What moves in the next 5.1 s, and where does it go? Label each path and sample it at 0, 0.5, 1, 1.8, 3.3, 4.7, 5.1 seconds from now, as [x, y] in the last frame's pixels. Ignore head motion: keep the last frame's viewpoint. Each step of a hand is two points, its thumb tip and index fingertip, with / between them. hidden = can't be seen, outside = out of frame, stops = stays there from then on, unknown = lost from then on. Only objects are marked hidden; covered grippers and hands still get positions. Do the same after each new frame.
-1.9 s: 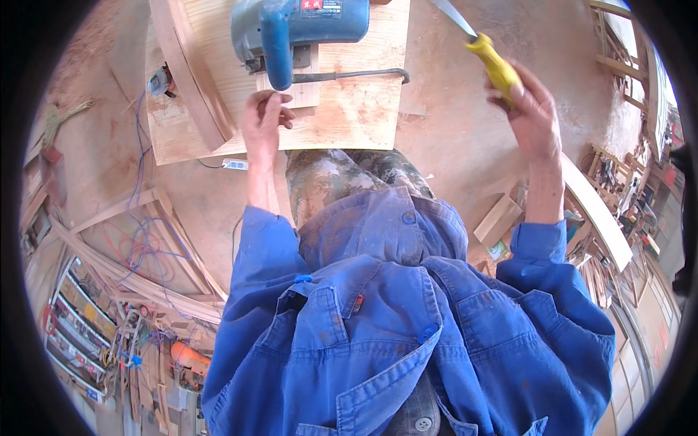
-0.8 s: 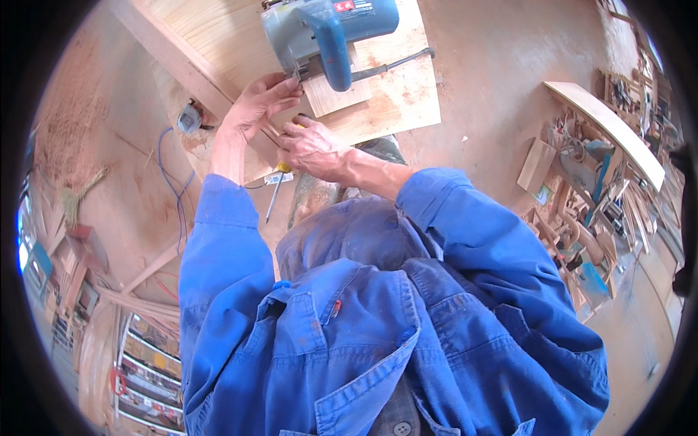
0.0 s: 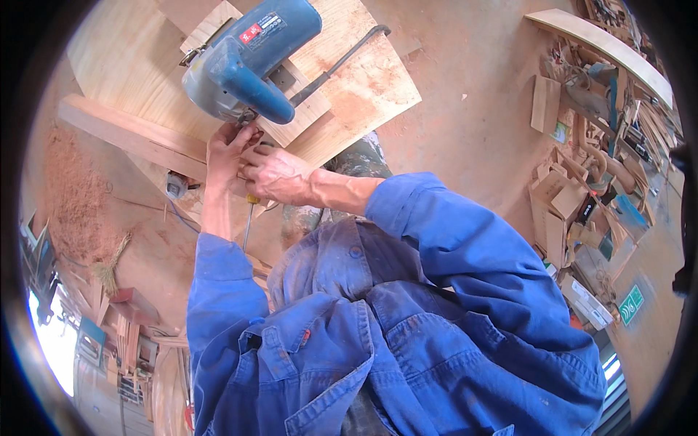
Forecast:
yellow-handled screwdriver: [252, 199] [257, 202] [262, 197] [247, 197] [315, 188] [471, 16] outside
left hand: [252, 124]/[253, 123] [250, 126]/[252, 119] [250, 127]/[251, 120] [252, 129]/[254, 125] [256, 124]/[259, 119] [284, 143]/[292, 136] [190, 107]/[196, 102]
right hand: [264, 188]/[255, 181] [269, 188]/[259, 181] [274, 190]/[263, 181] [263, 188]/[257, 183] [336, 191]/[326, 181] [495, 30]/[455, 35] outside

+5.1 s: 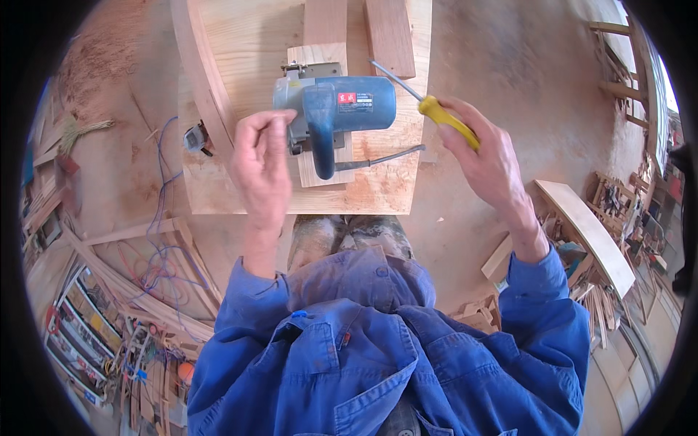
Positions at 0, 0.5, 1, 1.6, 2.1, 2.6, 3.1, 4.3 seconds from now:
yellow-handled screwdriver: [429, 106] [380, 82] [377, 81] [366, 70] [366, 70] [347, 65] [343, 64] hidden
left hand: [284, 122]/[287, 120] [355, 116]/[353, 109] [358, 116]/[354, 107] [357, 115]/[353, 110] [365, 122]/[360, 113] [360, 122]/[355, 111] [356, 116]/[354, 111] [341, 106]/[340, 105]
right hand: [443, 129]/[441, 106] [392, 86]/[396, 79] [391, 82]/[392, 77] [370, 63]/[380, 81] [385, 80]/[393, 70] [365, 70]/[375, 64] [363, 73]/[390, 59] [322, 46]/[344, 39]

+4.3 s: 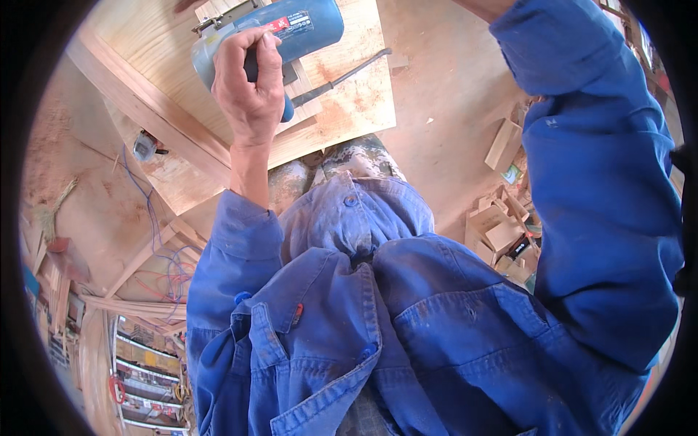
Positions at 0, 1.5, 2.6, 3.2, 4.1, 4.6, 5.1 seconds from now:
yellow-handled screwdriver: hidden hidden outside outside outside outside [149, 17]
left hand: [266, 39]/[265, 38] [258, 44]/[258, 43] [280, 40]/[273, 38] [282, 39]/[277, 37] [268, 31]/[267, 25] [278, 31]/[276, 23] [271, 32]/[269, 30]
right hand: outside outside outside [259, 5]/outside [289, 34]/[285, 38] [289, 18]/[289, 28] [157, 25]/[168, 11]

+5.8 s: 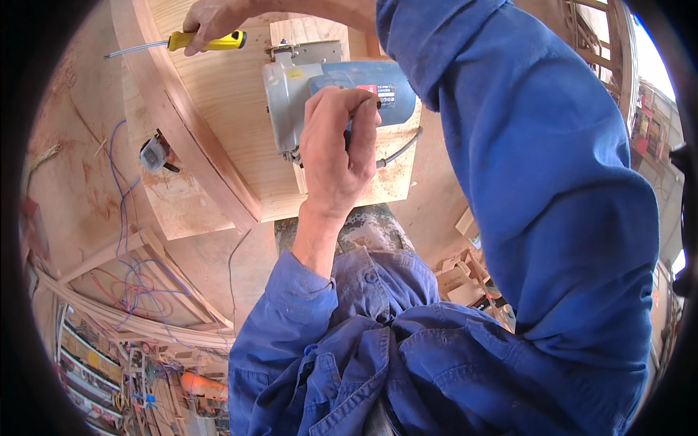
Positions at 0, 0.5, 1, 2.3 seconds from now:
yellow-handled screwdriver: [178, 41] [198, 45] [186, 47] [459, 105]
right hand: [197, 55]/[208, 44] [206, 57]/[214, 45] [188, 62]/[196, 48] [466, 117]/[438, 123]

